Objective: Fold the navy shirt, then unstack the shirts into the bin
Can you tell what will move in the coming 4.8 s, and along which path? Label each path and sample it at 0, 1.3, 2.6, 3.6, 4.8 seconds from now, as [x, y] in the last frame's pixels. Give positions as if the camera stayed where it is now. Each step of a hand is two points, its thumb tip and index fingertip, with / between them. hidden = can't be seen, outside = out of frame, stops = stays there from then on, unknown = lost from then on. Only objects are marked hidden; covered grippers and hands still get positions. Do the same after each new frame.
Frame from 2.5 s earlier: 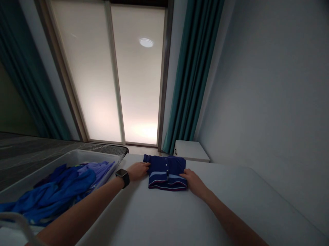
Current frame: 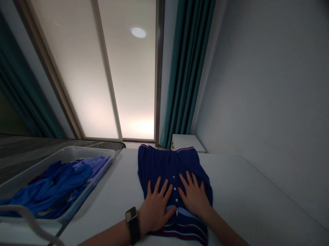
navy polo shirt with striped collar: [173, 183] [168, 188] [167, 184] [164, 176] [164, 187]
left hand: [176, 211]/[175, 188] [160, 186]/[158, 173] [157, 187]/[161, 175] [155, 193]/[155, 200] [156, 205]/[164, 191]
right hand: [179, 188]/[181, 175] [175, 192]/[176, 178] [158, 216]/[156, 220] [182, 229]/[177, 203] [191, 203]/[179, 200]

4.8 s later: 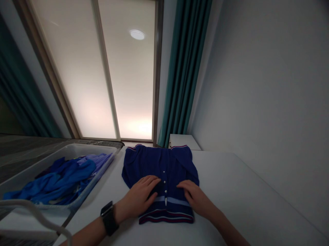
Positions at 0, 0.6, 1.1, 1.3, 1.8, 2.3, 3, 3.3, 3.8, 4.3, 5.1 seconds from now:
navy polo shirt with striped collar: [162, 178] [163, 183] [163, 183] [164, 183] [164, 183] [159, 184] [160, 183] [160, 184] [168, 183] stops
right hand: [186, 191]/[175, 189] [171, 198]/[168, 183] [173, 168]/[170, 161] [175, 169]/[174, 161] [183, 173]/[185, 165] [181, 175]/[182, 166] [173, 163]/[173, 156] [175, 159]/[178, 152] [185, 161]/[191, 156] [184, 164]/[185, 158] [179, 162]/[180, 158]

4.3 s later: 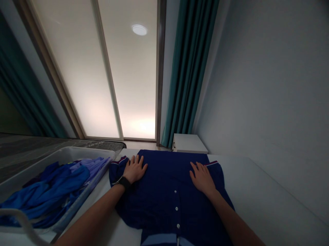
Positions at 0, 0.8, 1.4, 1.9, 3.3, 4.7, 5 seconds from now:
navy polo shirt with striped collar: [172, 194] [171, 193] [168, 192] [165, 190] [153, 184] stops
left hand: [147, 164]/[142, 157] [158, 157]/[153, 150] [152, 156]/[147, 150] [150, 154]/[147, 148] [217, 205]/[217, 188] [221, 232]/[214, 225] [225, 230]/[222, 231]
right hand: [191, 172]/[192, 163] [186, 168]/[187, 163] [188, 158]/[191, 154] [191, 166]/[190, 158] [246, 191]/[248, 176] [234, 173]/[229, 173] [239, 180]/[234, 176]

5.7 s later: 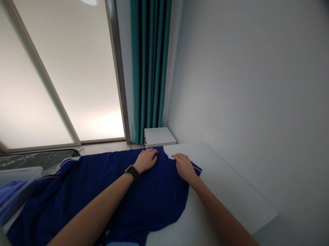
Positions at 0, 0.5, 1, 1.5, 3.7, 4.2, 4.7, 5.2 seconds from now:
navy polo shirt with striped collar: [108, 195] [107, 190] [107, 187] [110, 189] [126, 179] [127, 159] [129, 170] [125, 161]
left hand: [156, 156]/[158, 155] [156, 153]/[158, 146] [145, 147]/[146, 148] [145, 148]/[145, 150] [83, 147]/[82, 150] [69, 147]/[74, 144] [68, 176]/[70, 177] [74, 151]/[80, 147]
right hand: [179, 161]/[172, 156] [167, 158]/[170, 157] [173, 158]/[178, 161] [176, 164]/[176, 166] [170, 138]/[169, 140] [176, 136]/[170, 135] [179, 165]/[177, 168] [172, 135]/[170, 132]

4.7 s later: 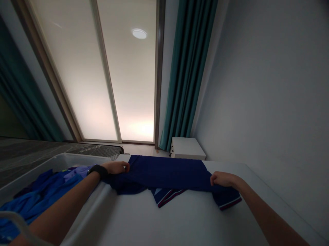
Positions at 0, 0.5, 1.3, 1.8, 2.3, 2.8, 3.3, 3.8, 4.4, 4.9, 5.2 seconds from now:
navy polo shirt with striped collar: [166, 175] [165, 166] [163, 189] [164, 190] [164, 192] [166, 194] [166, 194] [166, 194] [165, 193] [166, 194] [168, 194]
left hand: [124, 168]/[125, 169] [132, 150]/[133, 147] [122, 170]/[130, 167] [124, 168]/[128, 166] [144, 175]/[147, 166] [137, 162]/[137, 156] [134, 161]/[136, 155] [131, 158]/[132, 156] [134, 156]/[134, 156] [133, 156]/[136, 154] [131, 165]/[132, 160]
right hand: [215, 184]/[212, 187] [210, 150]/[206, 147] [213, 177]/[204, 171] [215, 177]/[209, 171] [181, 175]/[181, 166] [178, 187]/[180, 175] [179, 187]/[181, 174] unknown

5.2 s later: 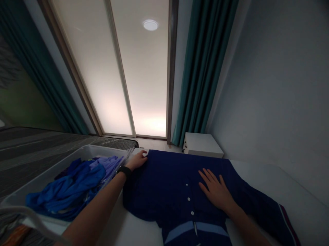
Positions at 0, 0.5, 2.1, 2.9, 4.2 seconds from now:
navy polo shirt with striped collar: [185, 191] [189, 195] [181, 189] [197, 192] [195, 192]
left hand: [146, 158]/[147, 154] [141, 167]/[144, 165] [140, 168]/[143, 167] [148, 169]/[151, 165] [159, 148]/[159, 149]
right hand: [200, 184]/[199, 172] [172, 165]/[167, 165] unknown

